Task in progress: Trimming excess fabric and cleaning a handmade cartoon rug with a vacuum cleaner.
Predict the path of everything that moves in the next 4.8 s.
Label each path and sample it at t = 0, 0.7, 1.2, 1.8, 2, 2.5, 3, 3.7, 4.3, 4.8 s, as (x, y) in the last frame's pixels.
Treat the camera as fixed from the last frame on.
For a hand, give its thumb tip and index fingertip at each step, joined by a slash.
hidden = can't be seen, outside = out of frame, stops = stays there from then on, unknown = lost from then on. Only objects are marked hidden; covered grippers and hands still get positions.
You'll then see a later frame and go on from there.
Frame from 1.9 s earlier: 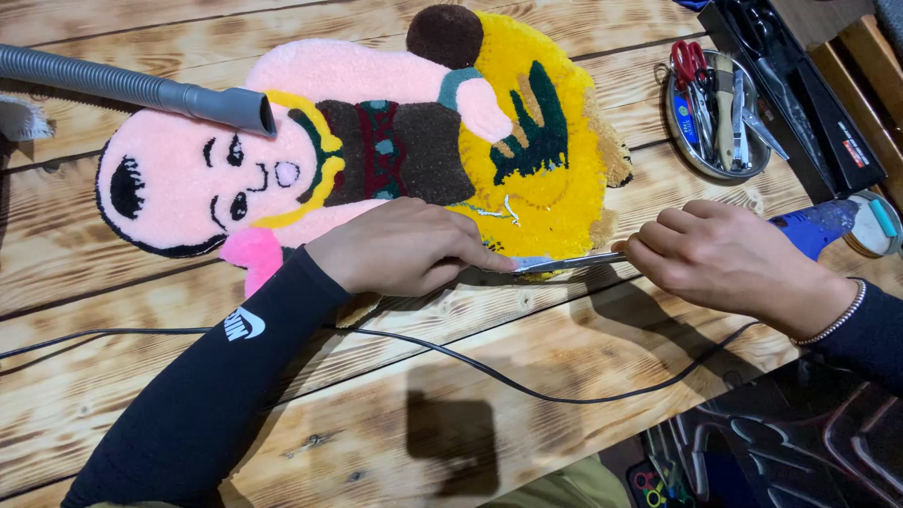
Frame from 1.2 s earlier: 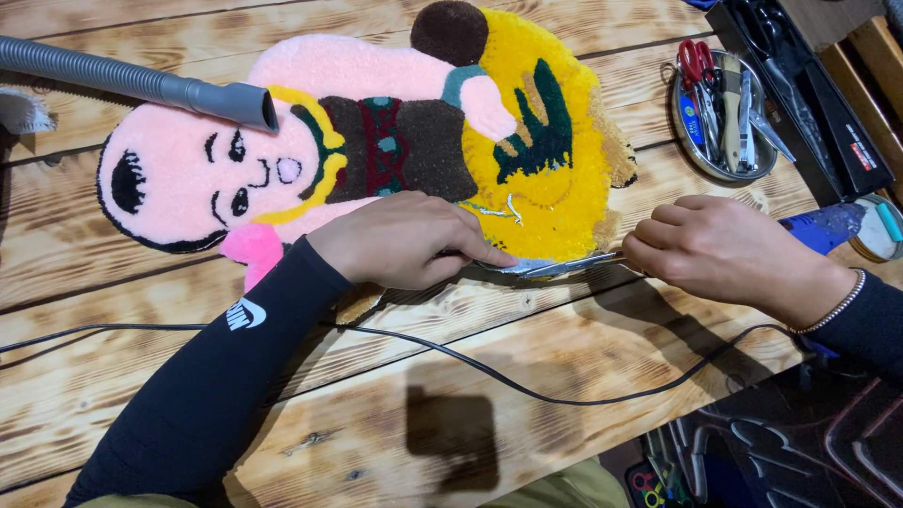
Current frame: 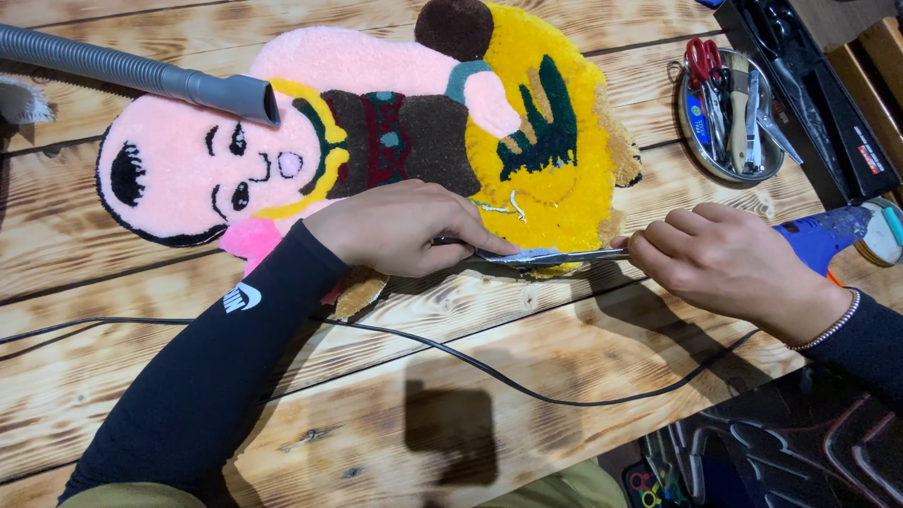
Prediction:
silver metal scissors: (593, 255) (597, 253) (598, 253) (592, 253) (591, 252) (601, 257) (598, 258) (593, 254) (606, 273) (612, 271)
right hand: (658, 258)/(639, 244) (651, 253)/(645, 239) (648, 255)/(646, 242) (657, 256)/(627, 234) (655, 256)/(626, 235) (641, 274)/(651, 252) (662, 270)/(647, 254) (639, 268)/(627, 245) (648, 297)/(651, 273) (643, 296)/(666, 279)

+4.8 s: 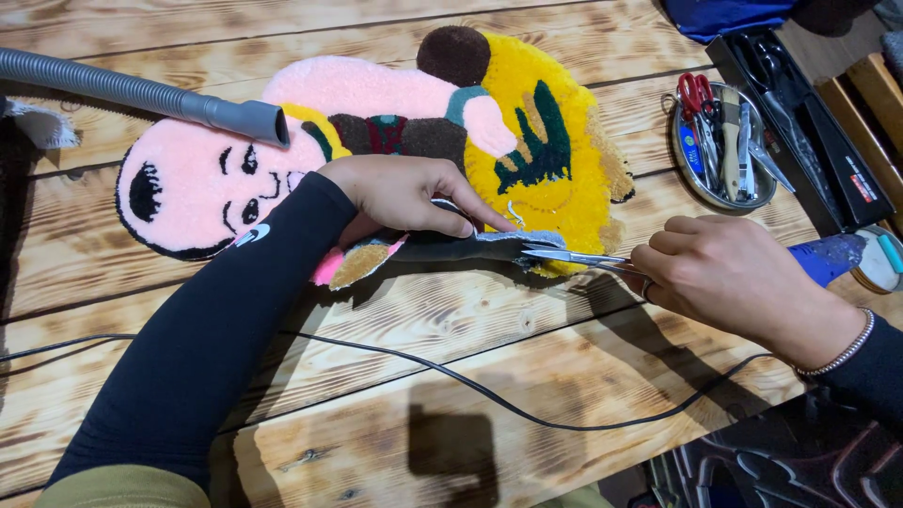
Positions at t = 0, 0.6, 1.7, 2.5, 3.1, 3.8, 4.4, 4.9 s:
silver metal scissors: (601, 262) (597, 252) (588, 240) (585, 236) (580, 241) stops
right hand: (631, 285)/(651, 268) (628, 277)/(647, 265) (624, 257)/(638, 246) (625, 252)/(626, 231) (622, 262)/(612, 235) (633, 268)/(622, 235) (622, 256)/(629, 234) (630, 265)/(624, 231)

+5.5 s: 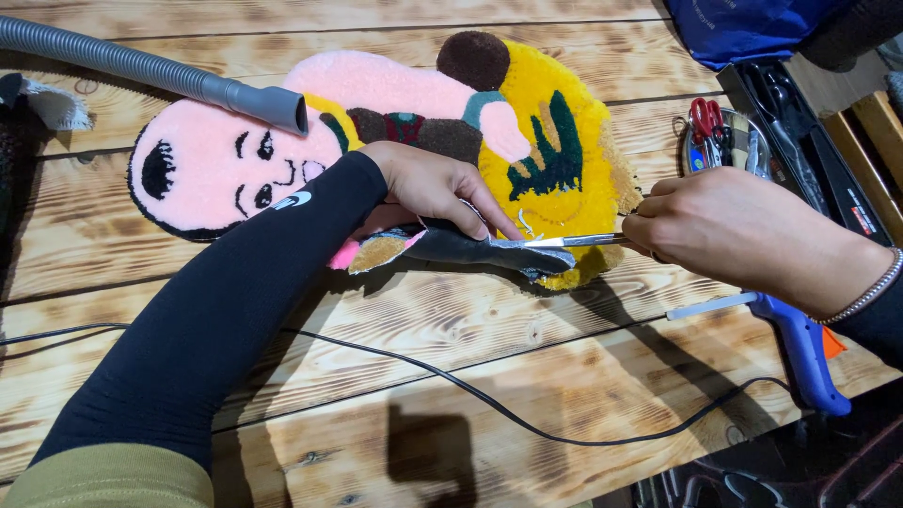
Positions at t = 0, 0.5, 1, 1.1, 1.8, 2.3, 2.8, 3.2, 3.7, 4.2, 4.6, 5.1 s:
silver metal scissors: (595, 240) (596, 241) (598, 229) (610, 229) (549, 199) (534, 216) (548, 203) (562, 188) (616, 247) (606, 294) stops
right hand: (660, 248)/(642, 234) (640, 262)/(643, 231) (640, 249)/(640, 227) (635, 270)/(663, 237) (543, 244)/(548, 248) (535, 255)/(544, 252) (542, 246)/(570, 257) (554, 231)/(543, 231) (605, 298)/(673, 289) (609, 342)/(669, 329) (616, 328)/(640, 323) (623, 331)/(662, 310)

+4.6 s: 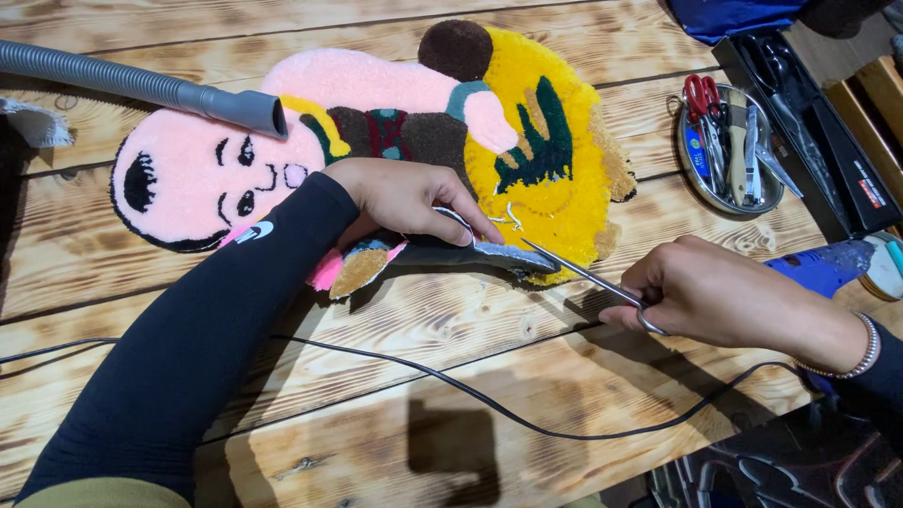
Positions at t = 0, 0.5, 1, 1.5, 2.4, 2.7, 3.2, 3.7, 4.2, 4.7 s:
silver metal scissors: (595, 282) (594, 286) (593, 283) (592, 282) (540, 214) (533, 180) (585, 265) (582, 257) stops
right hand: (607, 327)/(632, 320) (614, 330)/(654, 306) (608, 321)/(647, 301) (609, 321)/(645, 296) (531, 265)/(532, 255) (529, 222)/(529, 220) (646, 292)/(640, 254) (630, 278)/(656, 255) (662, 251)/(672, 250) (659, 245)/(668, 241)

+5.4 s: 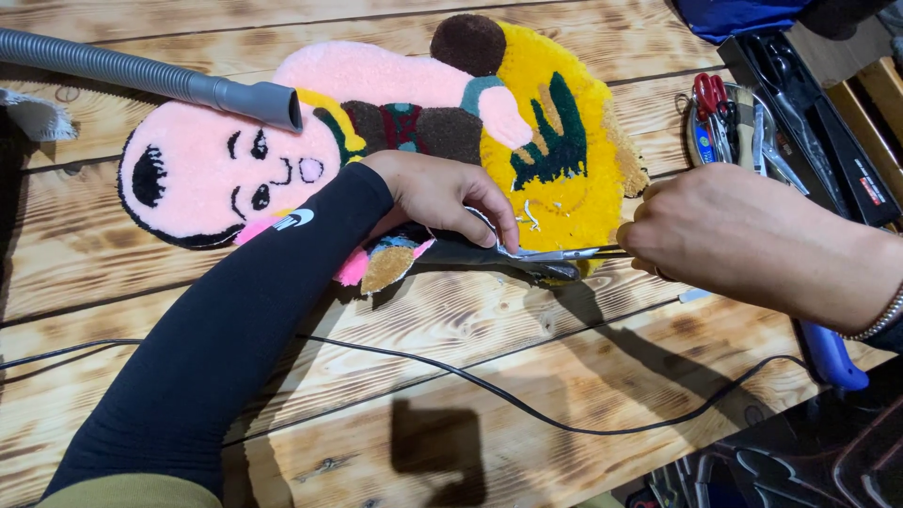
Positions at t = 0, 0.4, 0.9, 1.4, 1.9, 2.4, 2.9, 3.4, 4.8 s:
silver metal scissors: (595, 253) (593, 255) (593, 256) (586, 257) (587, 261) (582, 265) (577, 270) (578, 266) (574, 282)
right hand: (667, 250)/(668, 239) (663, 254)/(672, 241) (664, 254)/(664, 241) (651, 261)/(650, 254) (654, 266)/(655, 258) (659, 271)/(646, 269) (645, 282)/(657, 285) (649, 284)/(641, 279) (608, 324)/(632, 308)

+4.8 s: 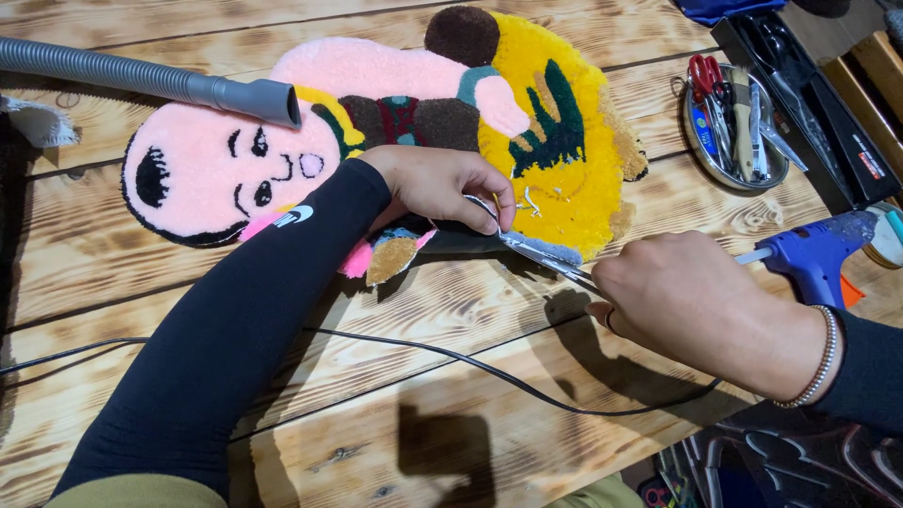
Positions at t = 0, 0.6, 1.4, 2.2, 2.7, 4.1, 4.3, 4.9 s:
right hand: (607, 314)/(631, 296) (636, 289)/(636, 286) (619, 304)/(651, 286) (627, 282)/(633, 280) (619, 295)/(631, 275) (610, 295)/(626, 270) (607, 298)/(633, 275) (604, 307)/(643, 277)

